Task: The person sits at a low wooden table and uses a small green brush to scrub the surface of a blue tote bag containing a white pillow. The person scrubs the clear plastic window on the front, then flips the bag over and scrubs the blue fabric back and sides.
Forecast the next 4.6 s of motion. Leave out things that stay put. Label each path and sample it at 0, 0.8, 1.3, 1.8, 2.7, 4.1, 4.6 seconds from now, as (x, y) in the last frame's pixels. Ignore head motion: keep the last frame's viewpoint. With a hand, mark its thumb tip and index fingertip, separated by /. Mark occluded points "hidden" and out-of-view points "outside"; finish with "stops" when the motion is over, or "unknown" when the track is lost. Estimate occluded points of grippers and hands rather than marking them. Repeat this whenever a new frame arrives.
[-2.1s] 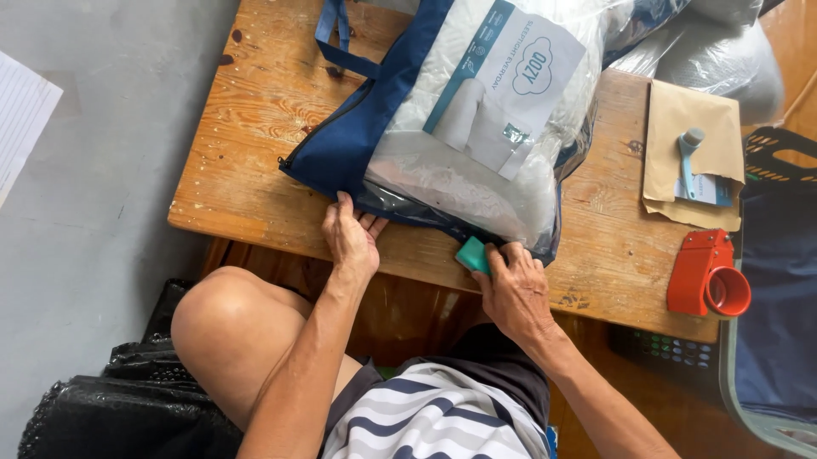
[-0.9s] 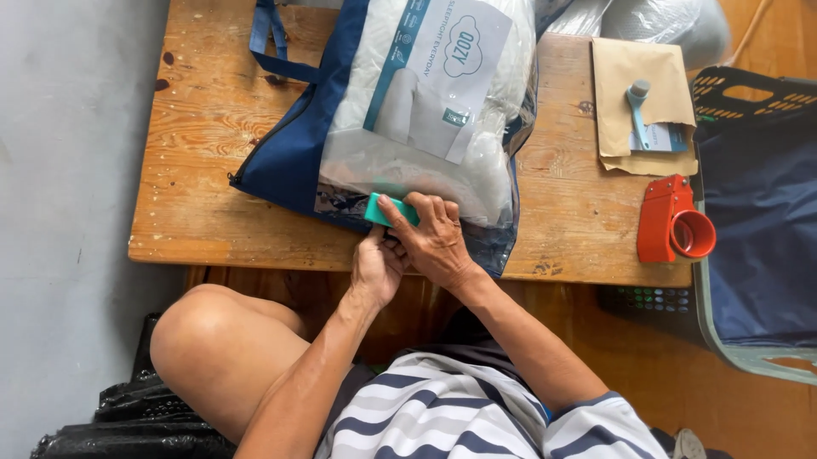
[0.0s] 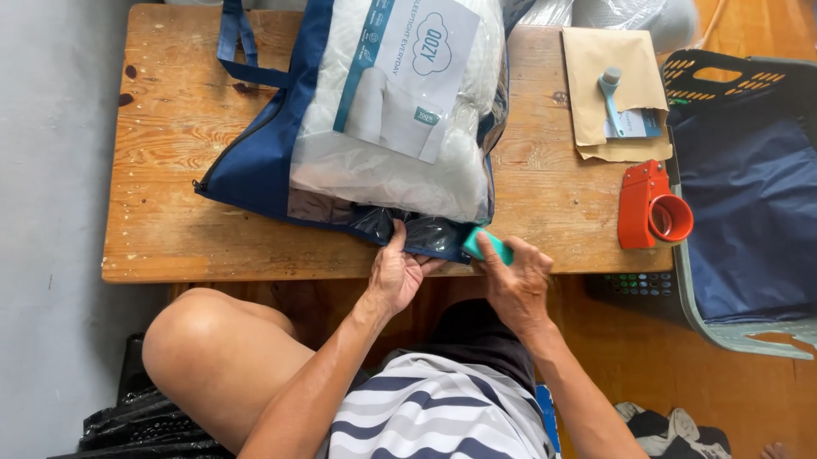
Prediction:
green scrub brush: (490, 249) (388, 5) (290, 50) (286, 94) (277, 195) (302, 219) (356, 212)
blue tote bag with white pillow: (380, 96) (392, 91) (401, 89) (403, 93) (403, 88) (388, 102) (388, 98)
left hand: (399, 215)/(427, 220) (357, 222)/(360, 253) (365, 228)/(375, 226) (363, 227)/(371, 221) (251, 138)/(224, 132) (361, 180)/(344, 134) (365, 180)/(345, 134)
right hand: (483, 260)/(478, 238) (389, 27)/outside (301, 70)/(273, 42) (294, 119)/(276, 90) (288, 208)/(266, 186) (313, 226)/(292, 208) (362, 225)/(350, 210)

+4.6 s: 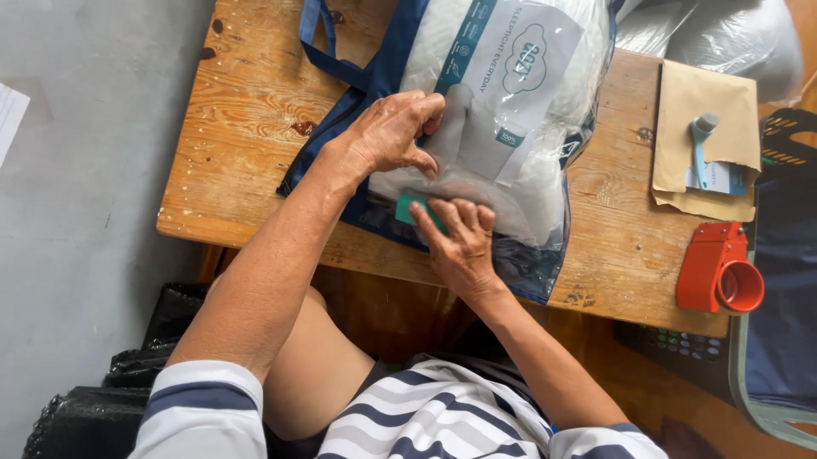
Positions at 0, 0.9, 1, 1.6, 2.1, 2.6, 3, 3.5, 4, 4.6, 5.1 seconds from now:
green scrub brush: (420, 212) (473, 284) (504, 245) (544, 245) (482, 266) (577, 314) (558, 213) (555, 269) (403, 271) (650, 122) (604, 136)
blue tote bag with white pillow: (479, 102) (475, 97) (476, 98) (481, 107) (483, 102) (480, 103) (494, 93) (479, 91) (473, 78) (455, 76) (440, 68)
left hand: (434, 180)/(426, 131) (446, 182)/(461, 105) (495, 188)/(501, 109) (531, 194)/(554, 108) (530, 196)/(554, 112) (524, 208)/(551, 109) (522, 210)/(556, 113) (495, 208)/(529, 121) (499, 174)/(501, 79) (317, 37)/outside (309, 42)/(305, 68)
right hand: (424, 226)/(415, 209) (478, 296)/(466, 263) (503, 262)/(508, 232) (541, 258)/(549, 234) (487, 279)/(487, 251) (569, 322)/(592, 300) (537, 212)/(576, 188) (550, 264)/(566, 236) (402, 287)/(403, 250) (643, 104)/(649, 108) (589, 119)/(605, 123)

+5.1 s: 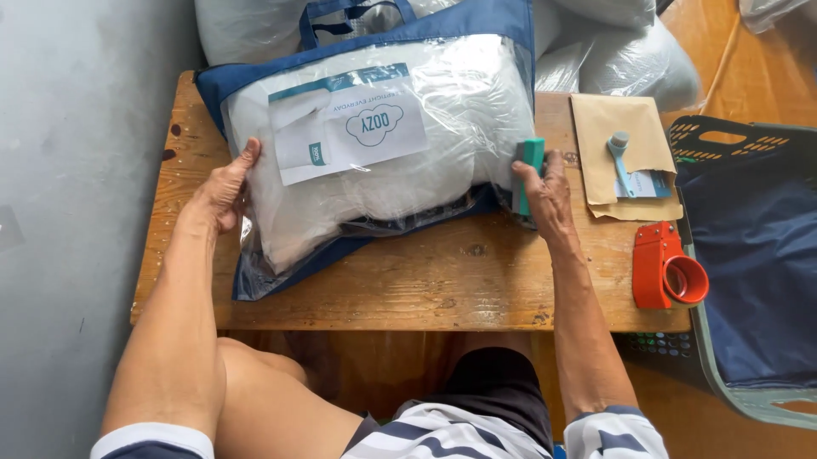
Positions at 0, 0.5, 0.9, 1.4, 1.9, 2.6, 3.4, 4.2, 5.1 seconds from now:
green scrub brush: (529, 172) (668, 115) (561, 151) (571, 185) (537, 226) (482, 271) (537, 258) (559, 269) (572, 260)
blue tote bag with white pillow: (377, 138) (388, 109) (385, 93) (385, 119) (381, 106) (394, 120) (396, 174) (402, 162) (404, 163)
left hand: (259, 135)/(262, 154) (112, 98)/(194, 129) (260, 124)/(252, 143) (253, 151)/(274, 165) (157, 136)/(234, 89) (255, 155)/(242, 133) (296, 201)/(176, 160) (463, 132)/(422, 91) (527, 165)/(504, 94)
right hand: (510, 161)/(528, 161) (708, 96)/(666, 74) (565, 131)/(560, 129) (579, 170)/(567, 162) (522, 226)/(540, 219) (485, 264)/(488, 241) (533, 245)/(528, 248) (538, 246)/(571, 244) (456, 255)/(504, 246)

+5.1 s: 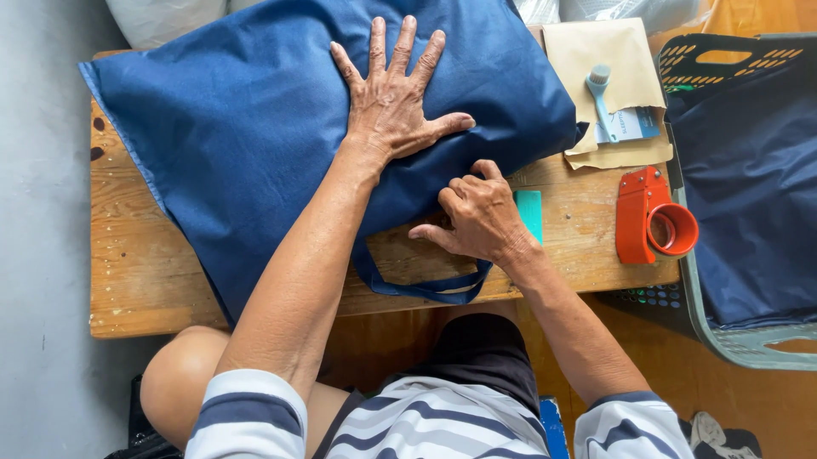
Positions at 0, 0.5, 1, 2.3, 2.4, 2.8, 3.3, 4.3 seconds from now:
green scrub brush: (527, 223) (527, 223) (527, 223) (527, 223) (540, 225) (534, 212) (483, 94) (387, 163)
blue tote bag with white pillow: (332, 134) (332, 134) (332, 134) (332, 134) (332, 134) (339, 131) (339, 140) (351, 145)
left hand: (475, 117)/(441, 32) (475, 120)/(442, 32) (476, 118)/(442, 34) (475, 119)/(440, 34) (476, 119)/(441, 34) (345, 81)/(298, 22) (232, 189)/(176, 178) (332, 147)/(328, 93)
right hand: (404, 231)/(457, 215) (425, 214)/(467, 219) (497, 211)/(521, 201) (515, 214)/(514, 205) (517, 206)/(544, 204) (519, 215)/(542, 194) (476, 98)/(497, 72) (396, 184)/(394, 141)

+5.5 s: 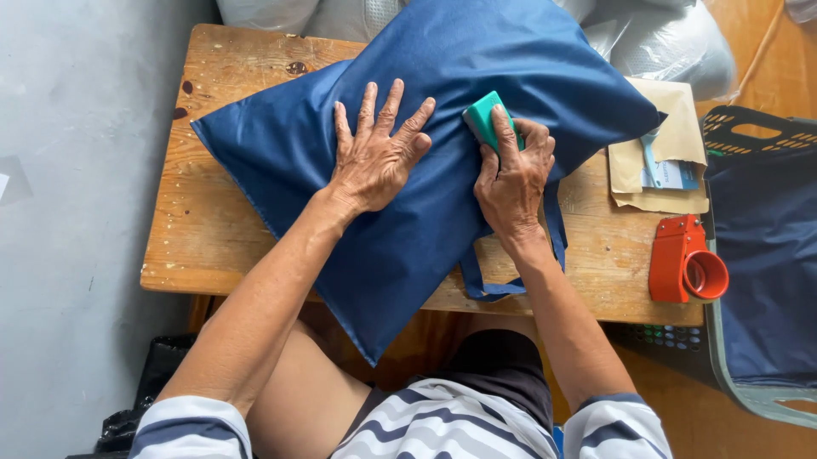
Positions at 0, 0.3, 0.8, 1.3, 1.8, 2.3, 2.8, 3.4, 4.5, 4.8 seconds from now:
green scrub brush: (493, 125) (498, 91) (509, 218) (542, 240) (563, 252) (576, 257) (549, 257) (593, 259) (560, 133) (472, 162)
left hand: (429, 142)/(433, 99) (452, 148)/(434, 106) (471, 99)/(456, 80) (520, 215)/(515, 205) (537, 251)/(526, 227) (553, 264)/(547, 245) (539, 254)/(529, 231) (547, 290)/(542, 266) (492, 340)/(500, 322) (461, 112)/(476, 98)
right hand: (491, 147)/(498, 106) (500, 113)/(499, 68) (514, 227)/(513, 190) (542, 252)/(559, 221) (574, 267)/(576, 235) (569, 271)/(597, 243) (534, 273)/(571, 243) (595, 263)/(616, 246) (551, 142)/(587, 112) (466, 182)/(479, 149)

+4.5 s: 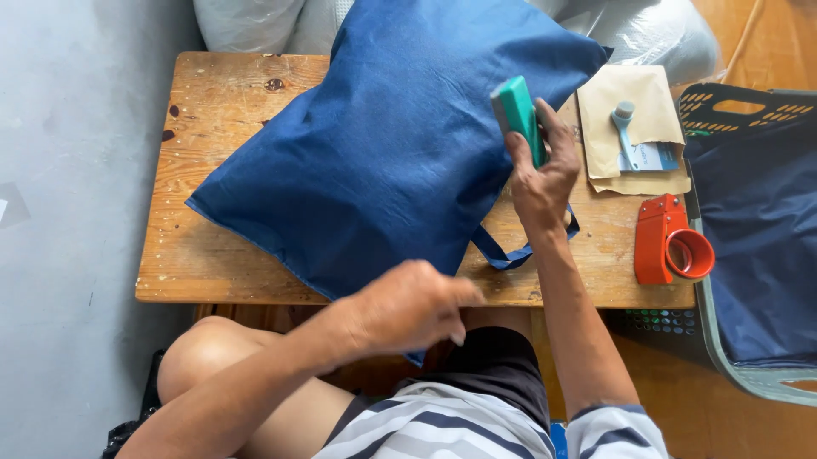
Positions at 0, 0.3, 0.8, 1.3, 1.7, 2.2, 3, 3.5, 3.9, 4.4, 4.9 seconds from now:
green scrub brush: (518, 121) (436, 156) (472, 204) (436, 230) (550, 142) (392, 332) (439, 268) (515, 97) (391, 211) (426, 156) (398, 121)
left hand: (465, 329)/(471, 310) (413, 109)/(429, 94) (481, 87)/(457, 61) (509, 76)/(460, 11) (536, 119)/(525, 46) (519, 119)/(520, 41) (516, 114)/(516, 43) outside/(493, 54) (500, 22)/(487, 56) outside/(395, 24) (315, 114)/(299, 140)
right hand: (509, 131)/(541, 98) (433, 176)/(440, 143) (480, 227)/(485, 194) (440, 252)/(444, 217) (543, 159)/(570, 126) (403, 340)/(387, 321) (436, 285)/(434, 251) (512, 112)/(531, 77) (389, 226)/(379, 190) (435, 181)/(432, 138) (405, 149)/(396, 112)

